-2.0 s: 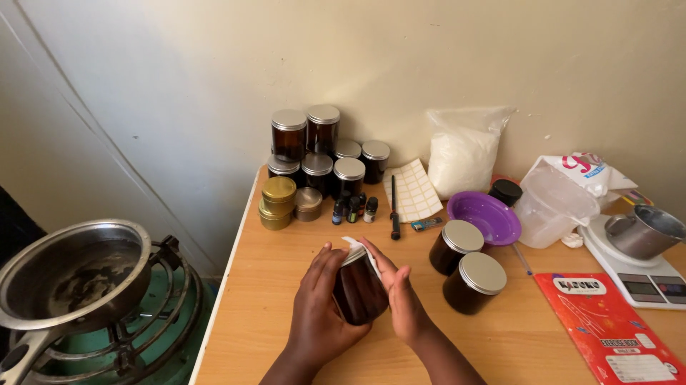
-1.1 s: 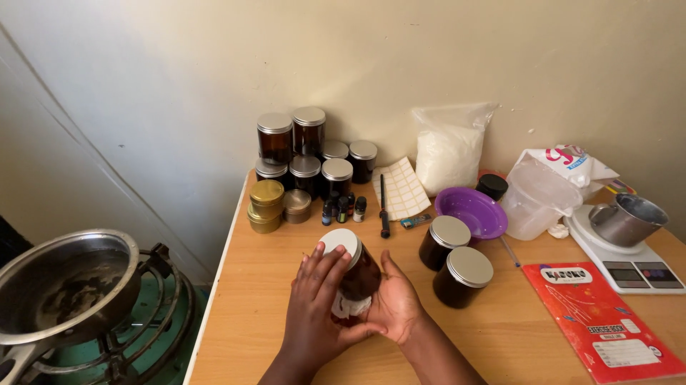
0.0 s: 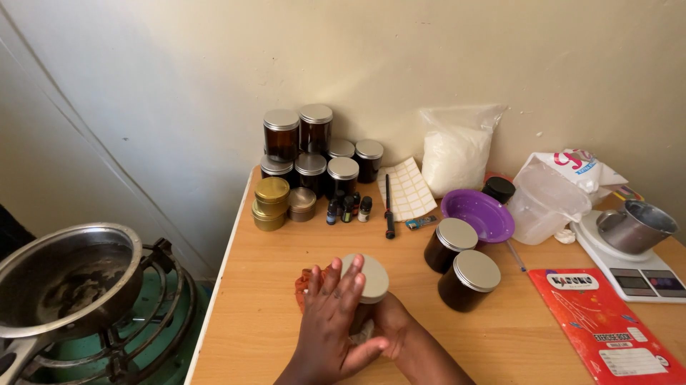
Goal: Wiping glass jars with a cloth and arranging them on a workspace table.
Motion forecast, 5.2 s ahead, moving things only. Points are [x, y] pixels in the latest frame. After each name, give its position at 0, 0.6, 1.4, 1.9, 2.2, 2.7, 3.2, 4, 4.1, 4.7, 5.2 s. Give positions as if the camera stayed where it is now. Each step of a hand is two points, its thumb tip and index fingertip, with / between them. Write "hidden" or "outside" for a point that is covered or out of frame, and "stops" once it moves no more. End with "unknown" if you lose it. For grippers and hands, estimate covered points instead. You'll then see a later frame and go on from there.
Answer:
amber glass jar with silver lid: [362, 289] [371, 283] [352, 293] [338, 284] [324, 285] [327, 287] [322, 294] [296, 271] [297, 271] [337, 277] [358, 274]
white tissue: [361, 333] [362, 328] [387, 270] [362, 252] [342, 245] [339, 246] [359, 268] [341, 344] [353, 355] stops
left hand: [387, 344]/[362, 276] [288, 285]/[331, 264] [289, 288]/[343, 272] [271, 283]/[315, 263] [267, 283]/[292, 253] [270, 280]/[304, 260] [273, 278]/[311, 266] [246, 272]/[296, 256] [249, 271]/[298, 255] [272, 269]/[322, 257] [288, 269]/[313, 250]
right hand: [365, 273]/[338, 280] [379, 272]/[349, 289] [400, 247]/[393, 281] [381, 275]/[365, 243] [341, 295]/[348, 245] [340, 298]/[344, 246] [340, 298]/[330, 285] [333, 312]/[325, 334] [339, 292]/[325, 321] [345, 293]/[367, 239] [371, 280]/[388, 240]

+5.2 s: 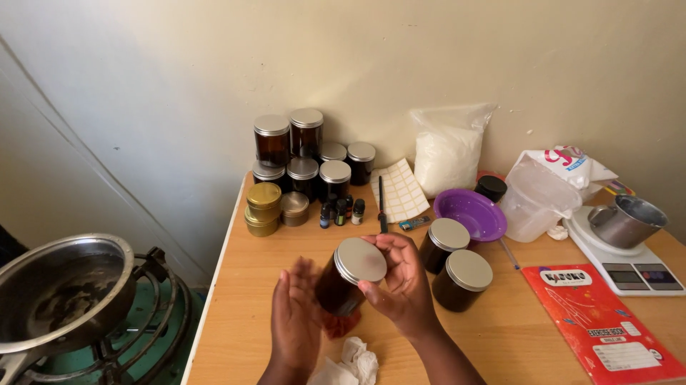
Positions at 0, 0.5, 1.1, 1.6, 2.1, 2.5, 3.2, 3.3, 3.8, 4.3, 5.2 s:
amber glass jar with silver lid: [349, 277] [401, 246] [403, 244] [396, 249] stops
amber glass jar with silver lid: [305, 134] [305, 134] [305, 134] [305, 134] [305, 134] [298, 127] [325, 119] [325, 123] [323, 237] [325, 252] [282, 235]
rust-orange cloth: [341, 322] [341, 322] [341, 322] [341, 322] [341, 322] [341, 322] [341, 322] [341, 322] [341, 322] [341, 322] [322, 306]
left hand: [280, 275]/[305, 255] [268, 279]/[280, 256] [270, 280]/[289, 262] [277, 279]/[297, 264] [279, 284]/[300, 269] [282, 293]/[305, 278] [287, 279]/[304, 267] [293, 273]/[313, 260] [307, 286]/[339, 259] [309, 291]/[325, 257] [271, 263]/[277, 246]
right hand: [363, 283]/[379, 242] [388, 252]/[413, 230] [397, 243]/[412, 234] [376, 207]/[385, 191] [321, 141]/[338, 132] [292, 122]/[309, 100] [317, 115]/[352, 88] [320, 118]/[356, 90] [338, 233]/[367, 181] [332, 261]/[358, 198] [334, 293]/[342, 301]

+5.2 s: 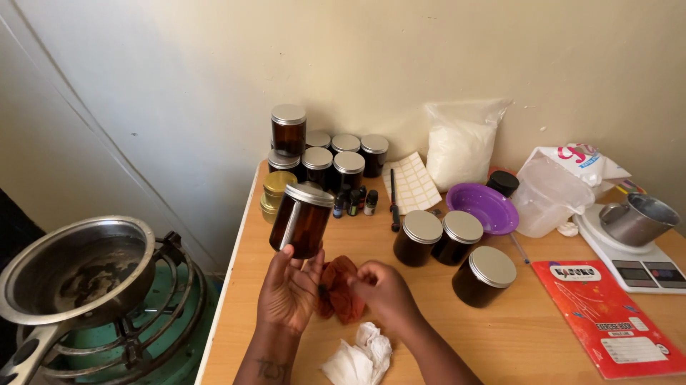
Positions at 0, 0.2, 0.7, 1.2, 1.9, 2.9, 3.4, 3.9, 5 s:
amber glass jar with silver lid: [301, 220] [294, 221] [302, 239] [316, 248] [312, 249] [274, 227] [269, 221] [259, 221] [359, 275]
white tissue: [359, 356] [359, 356] [359, 356] [359, 356] [359, 356] [359, 356] [359, 356] [359, 356] [361, 238]
rust-orange cloth: [341, 289] [347, 272] [355, 246] [351, 247] [346, 256] [341, 270] [336, 271] hidden [272, 268]
left hand: [290, 248]/[294, 232] [292, 247]/[268, 240] [278, 245]/[280, 243] [294, 253]/[303, 245] [307, 259]/[292, 233] [250, 244]/[255, 233] [246, 246]/[253, 223] [235, 249]/[246, 224] [324, 267]/[346, 262]
right hand: [348, 279]/[356, 287] [372, 235]/[375, 239] [378, 238]/[371, 222] [373, 254]/[347, 224] [381, 248]/[341, 222] [342, 259]/[351, 239] [340, 282]/[352, 250] [277, 288]/[279, 268] [376, 253]/[375, 248]

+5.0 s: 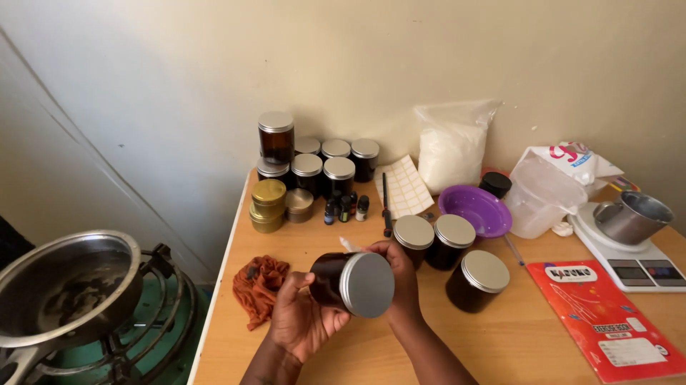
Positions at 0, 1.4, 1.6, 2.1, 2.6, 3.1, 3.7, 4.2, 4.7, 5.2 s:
amber glass jar with silver lid: [350, 282] [343, 276] [316, 257] [319, 292] [319, 268] [320, 253] [315, 252] [323, 255] [329, 260] [295, 253]
white tissue: [349, 246] [350, 242] [338, 227] [338, 227] [335, 227] [355, 272] [389, 242] [356, 247] [359, 264] [371, 285]
rust-orange cloth: [260, 288] [260, 288] [260, 288] [246, 276] [240, 297] stops
left hand: [314, 276]/[338, 269] [306, 269]/[329, 262] [277, 265]/[302, 243] [270, 285]/[307, 249] [278, 275]/[286, 281] [287, 263]/[311, 249] [284, 263]/[308, 245] [296, 260]/[307, 253] [308, 271]/[316, 251] [263, 270]/[284, 245]
right hand: [368, 258]/[368, 253] [372, 247]/[370, 235] [387, 237]/[386, 236] [263, 246]/[267, 239] [335, 265]/[326, 254] [366, 253]/[363, 245] [401, 235]/[394, 229] [355, 286]/[352, 246] [376, 283]/[358, 227] [397, 245]/[361, 243]

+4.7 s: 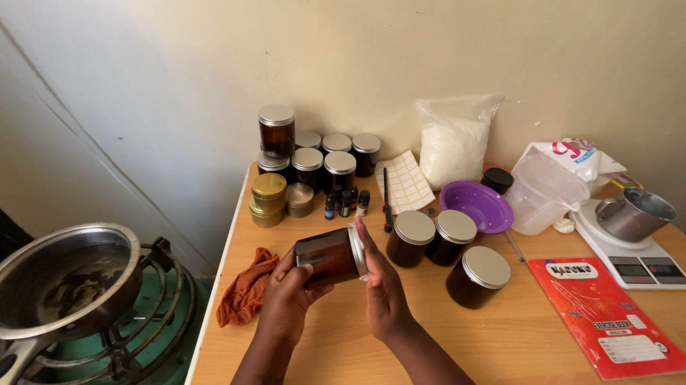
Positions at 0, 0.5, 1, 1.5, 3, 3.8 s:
amber glass jar with silver lid: [330, 257] [297, 249] [309, 253] [323, 260] [328, 268] [320, 258]
white tissue: [361, 257] [373, 281] [360, 262] [367, 268] [354, 274] [380, 243]
left hand: [309, 268]/[318, 247] [264, 266]/[286, 241] [277, 264]/[302, 245] [292, 266]/[295, 269] [296, 264]/[310, 259] [287, 262]/[314, 246]
right hand: [377, 279]/[359, 224] [398, 242]/[362, 241] [370, 265]/[374, 237] [374, 249]/[382, 239] [365, 255]/[361, 247] [411, 234]/[407, 223]

